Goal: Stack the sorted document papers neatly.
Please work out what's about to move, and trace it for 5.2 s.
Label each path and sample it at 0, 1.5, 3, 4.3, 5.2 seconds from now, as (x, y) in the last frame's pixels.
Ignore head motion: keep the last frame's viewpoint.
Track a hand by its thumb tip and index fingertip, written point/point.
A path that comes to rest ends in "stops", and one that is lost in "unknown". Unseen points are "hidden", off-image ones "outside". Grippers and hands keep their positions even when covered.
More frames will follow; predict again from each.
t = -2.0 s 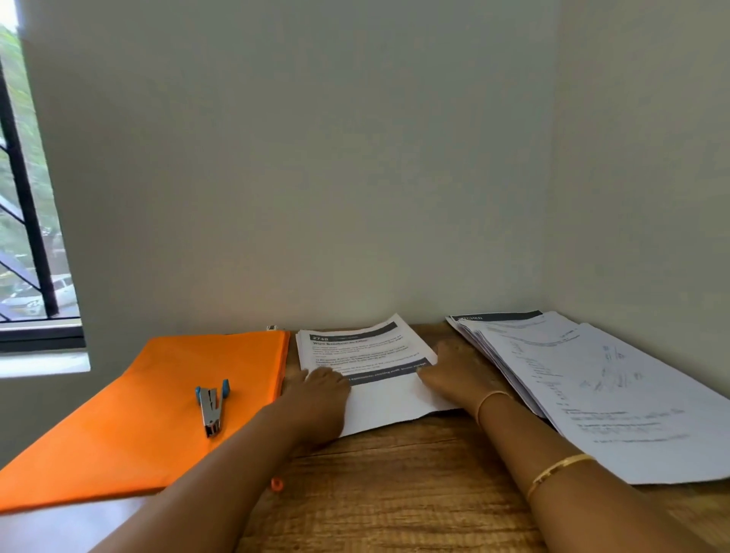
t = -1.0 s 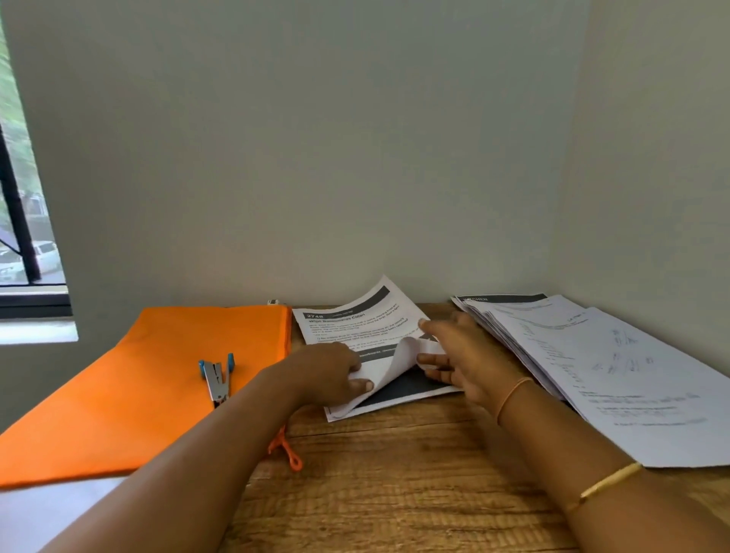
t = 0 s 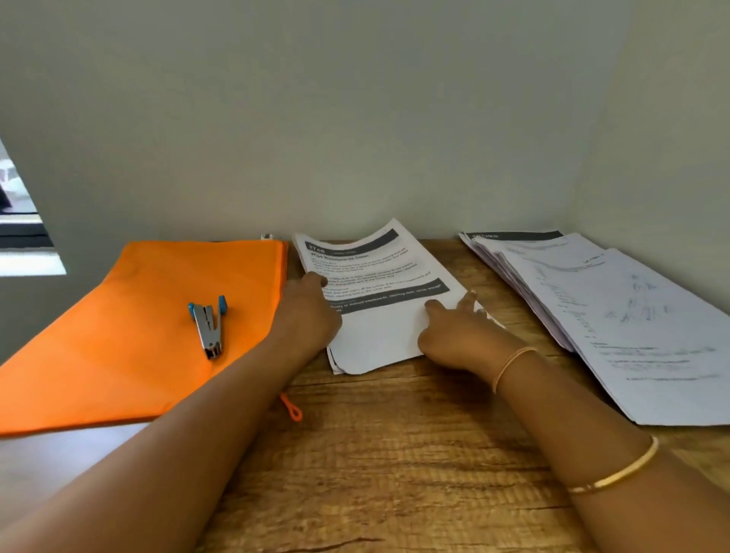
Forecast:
stack of printed papers with dark header bands: (374, 296) (389, 310) (401, 337) stops
left hand: (331, 305)/(322, 274) (343, 328)/(329, 309) (344, 311)/(353, 286) (349, 273)/(354, 279) (345, 277)/(346, 298)
right hand: (428, 329)/(427, 293) (469, 251)/(465, 252) (418, 271)/(418, 290) (415, 285)/(399, 270) (446, 246)/(441, 264)

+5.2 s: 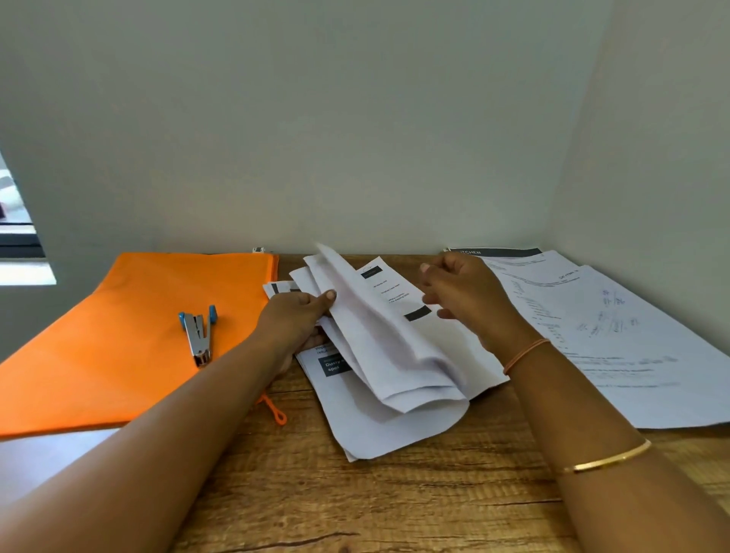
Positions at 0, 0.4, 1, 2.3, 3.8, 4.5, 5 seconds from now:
left hand: (332, 288)/(332, 308) (327, 298)/(323, 306) (322, 277)/(327, 295) (331, 314)/(319, 288) (318, 268)/(326, 297) (334, 305)/(322, 314) (330, 304)/(334, 307)
right hand: (426, 259)/(422, 276) (449, 277)/(455, 301) (389, 303)/(370, 325) (457, 293)/(452, 296) (394, 296)/(371, 335) (443, 313)/(434, 308) (437, 287)/(426, 289)

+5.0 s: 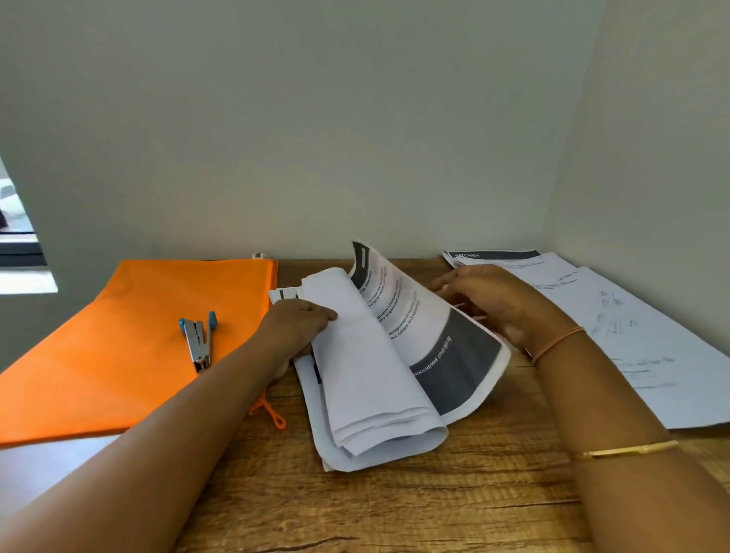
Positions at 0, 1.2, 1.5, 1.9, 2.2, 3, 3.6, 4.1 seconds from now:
left hand: (329, 309)/(334, 311) (341, 304)/(332, 316) (343, 304)/(331, 321) (341, 306)/(327, 317) (341, 308)/(325, 316) (339, 314)/(328, 316) (339, 314)/(324, 297) (339, 316)/(325, 319)
right hand: (435, 291)/(424, 293) (443, 277)/(430, 283) (417, 289)/(421, 307) (437, 312)/(430, 313) (447, 292)/(441, 289) (437, 297)/(423, 298) (440, 288)/(433, 303) (409, 274)/(386, 306)

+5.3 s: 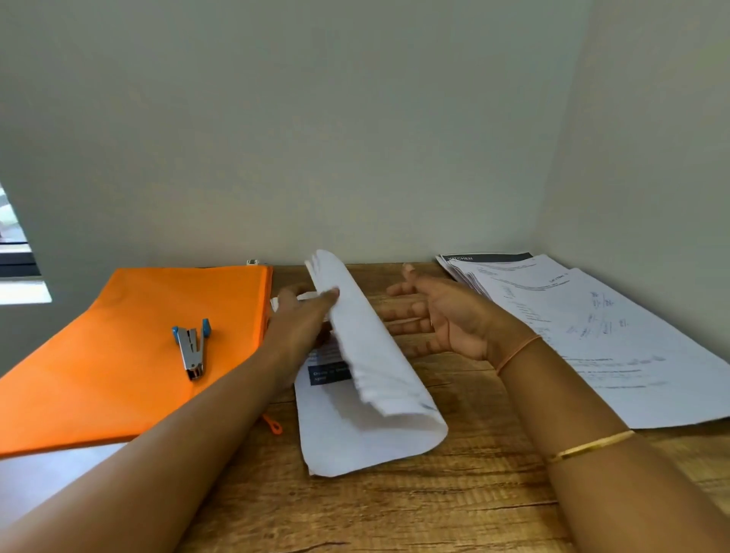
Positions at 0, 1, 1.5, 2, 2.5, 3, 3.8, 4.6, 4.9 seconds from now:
stack of printed papers with dark header bands: (363, 360) (371, 268) (393, 199) (381, 211) (387, 207) (394, 198) (345, 239) (351, 239) (360, 223)
left hand: (345, 281)/(322, 281) (313, 276)/(304, 267) (317, 245)/(299, 220) (303, 254)/(299, 238) (315, 265)/(313, 251) (316, 273)/(316, 259) (310, 273)/(312, 265) (263, 258)/(252, 247) (290, 284)/(278, 259)
right hand: (402, 263)/(385, 295) (428, 277)/(423, 264) (452, 243)/(454, 217) (457, 242)/(453, 233) (449, 250)/(444, 244) (454, 249)/(450, 243) (433, 265)/(447, 261) (450, 277)/(445, 262) (467, 258)/(459, 251)

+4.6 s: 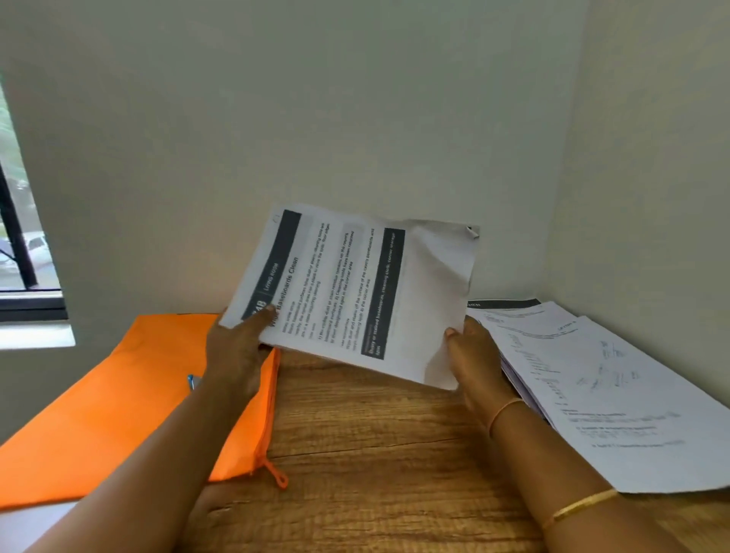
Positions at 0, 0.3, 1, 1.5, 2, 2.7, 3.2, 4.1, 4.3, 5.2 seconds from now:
stack of printed papers with dark header bands: (359, 291) (368, 276) (379, 279) (376, 293) (346, 313) (351, 331) (365, 333) (375, 346) (376, 355) (373, 271)
left hand: (277, 309)/(267, 298) (301, 333)/(290, 309) (303, 339)/(295, 317) (306, 355)/(298, 332) (302, 368)/(304, 358) (326, 382)/(326, 368) (350, 370)/(346, 357) (317, 389)/(314, 377) (325, 384)/(323, 379) (320, 345)/(312, 315)
right hand: (455, 327)/(450, 312) (471, 309)/(463, 301) (465, 320)/(459, 310) (464, 328)/(458, 316) (443, 328)/(459, 319) (401, 337)/(391, 359) (363, 354)/(353, 372) (427, 371)/(425, 369) (437, 380)/(433, 375) (438, 339)/(428, 314)

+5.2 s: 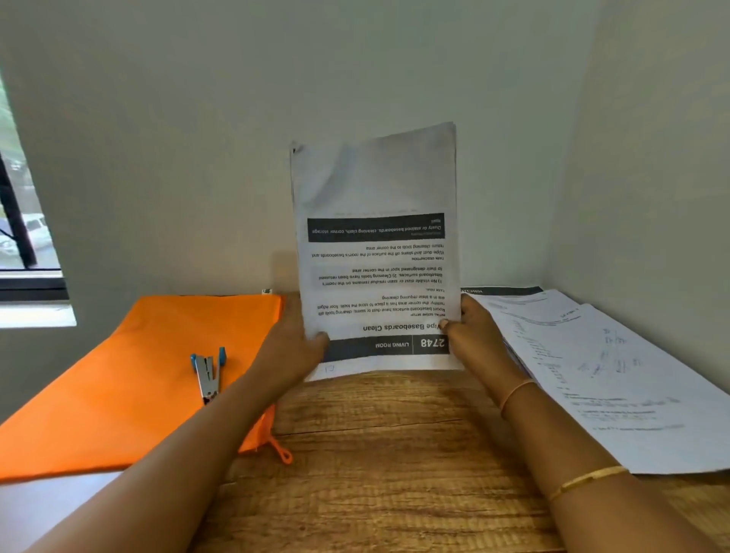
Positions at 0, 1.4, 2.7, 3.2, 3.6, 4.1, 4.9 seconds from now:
stack of printed papers with dark header bands: (378, 253) (389, 270) (347, 290) (406, 286) (388, 246) (384, 259) (337, 287)
left hand: (323, 327)/(315, 297) (299, 325)/(283, 301) (296, 305)/(297, 296) (312, 312)/(308, 292) (331, 319)/(324, 288) (339, 335)/(335, 294) (294, 294)/(300, 278)
right hand: (442, 323)/(432, 298) (483, 296)/(478, 282) (428, 308)/(479, 294) (442, 320)/(439, 296) (448, 282)/(442, 263) (451, 293)/(444, 280) (431, 303)/(453, 283)

